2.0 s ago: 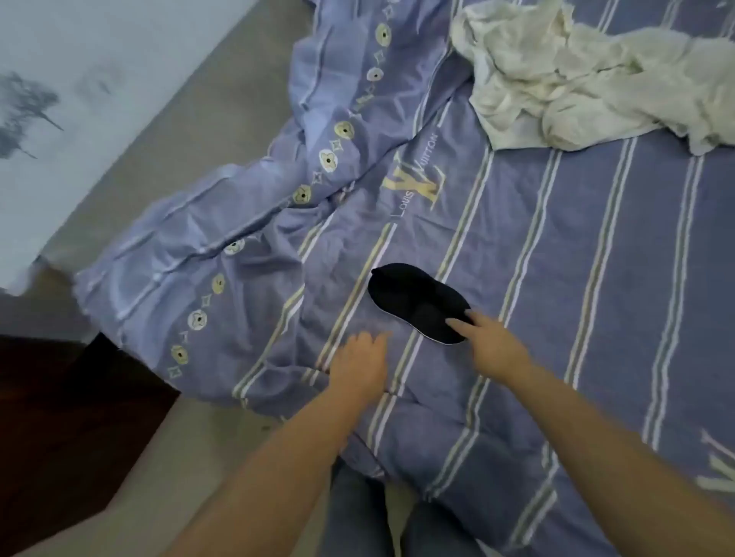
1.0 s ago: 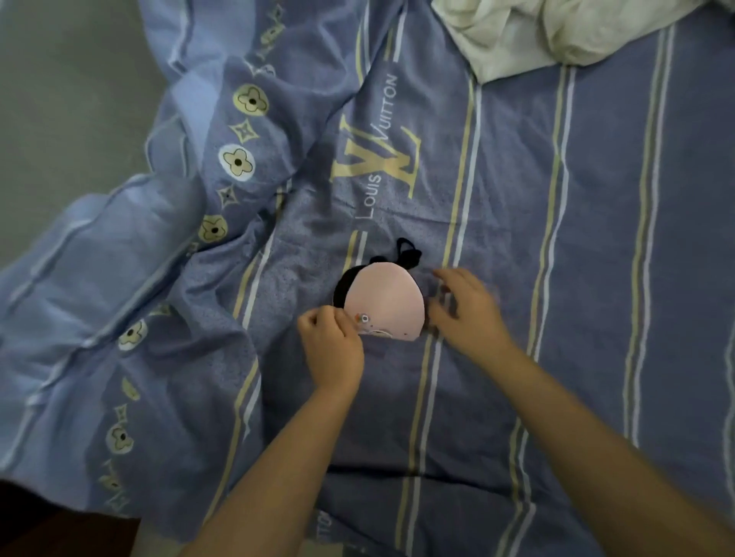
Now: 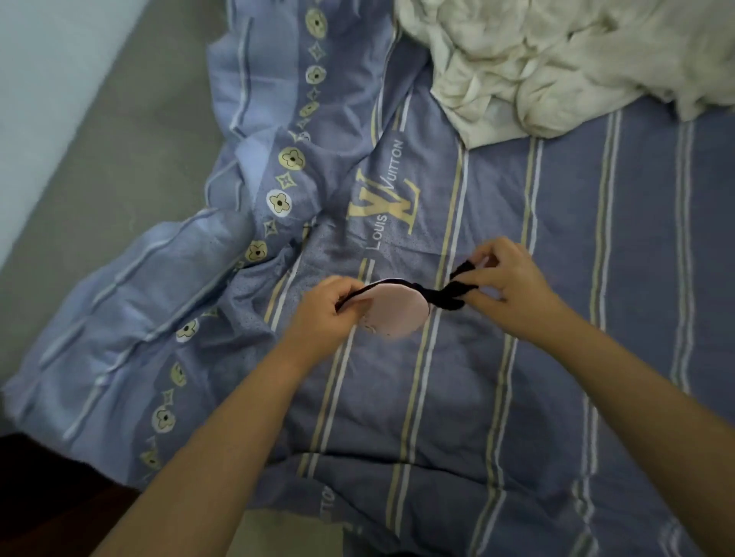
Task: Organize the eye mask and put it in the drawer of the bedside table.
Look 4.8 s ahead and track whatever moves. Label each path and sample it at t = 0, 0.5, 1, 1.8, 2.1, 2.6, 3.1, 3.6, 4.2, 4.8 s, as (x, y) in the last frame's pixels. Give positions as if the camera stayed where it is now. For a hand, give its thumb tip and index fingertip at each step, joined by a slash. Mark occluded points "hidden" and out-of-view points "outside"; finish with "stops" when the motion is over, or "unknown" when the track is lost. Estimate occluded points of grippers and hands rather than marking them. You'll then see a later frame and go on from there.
pink eye mask with black strap: (390, 308) hidden hidden hidden hidden hidden hidden hidden hidden outside
left hand: (364, 296)/(369, 293) (706, 50)/(729, 38) unknown
right hand: (458, 292)/(451, 282) outside unknown

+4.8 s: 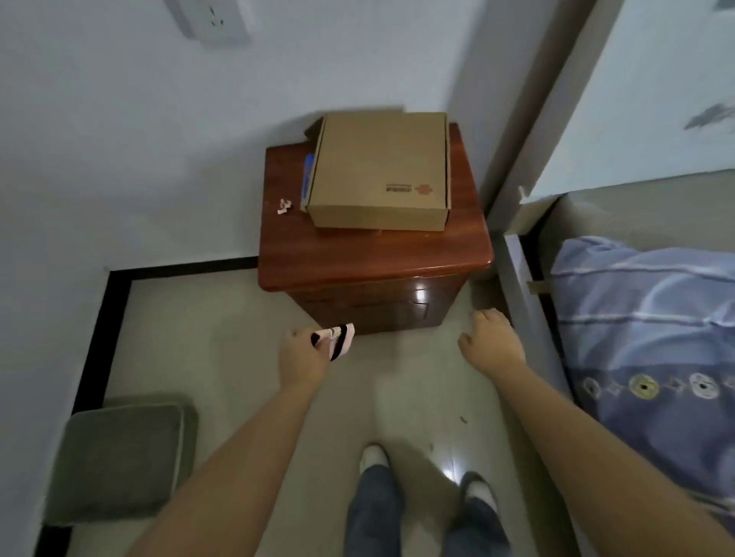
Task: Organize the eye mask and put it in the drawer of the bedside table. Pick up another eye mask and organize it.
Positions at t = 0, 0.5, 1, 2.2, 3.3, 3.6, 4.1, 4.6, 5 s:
pink eye mask with black strap: (335, 340) (317, 301) (314, 356) (336, 310) hidden hidden hidden hidden hidden
wooden bedside table drawer: (377, 295) (381, 290) (380, 319) (385, 318) hidden hidden hidden hidden hidden
left hand: (322, 338)/(315, 338) (313, 301)/(313, 303) (312, 358)/(314, 354) (399, 337)/(411, 314) unknown
right hand: (464, 333)/(474, 322) (442, 273)/(468, 259) (439, 334)/(478, 323) (443, 347)/(455, 317) unknown

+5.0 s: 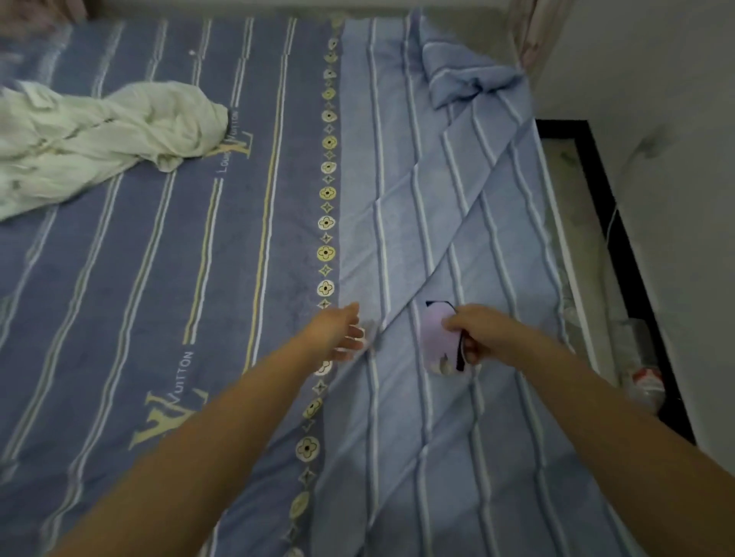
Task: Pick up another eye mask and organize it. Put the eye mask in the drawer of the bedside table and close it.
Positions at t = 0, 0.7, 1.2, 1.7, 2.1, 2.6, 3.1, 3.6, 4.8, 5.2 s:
purple eye mask with black strap: (442, 338) (493, 3) hidden hidden hidden hidden hidden hidden hidden outside

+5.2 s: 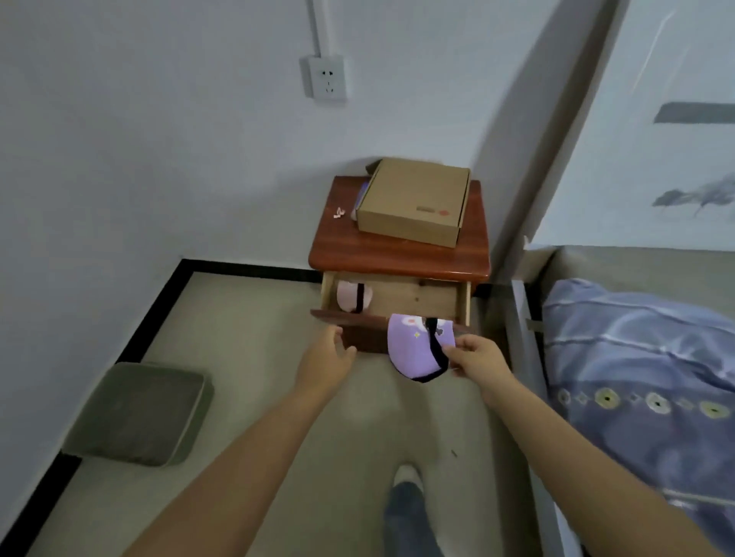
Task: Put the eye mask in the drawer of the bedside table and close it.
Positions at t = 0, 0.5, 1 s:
purple eye mask with black strap: (419, 346) (387, 295) (386, 290)
left hand: (352, 347)/(338, 330) (348, 330)/(348, 281) (340, 323)/(341, 277)
right hand: (442, 350)/(443, 355) (406, 296)/(403, 304) (415, 329)/(420, 277)

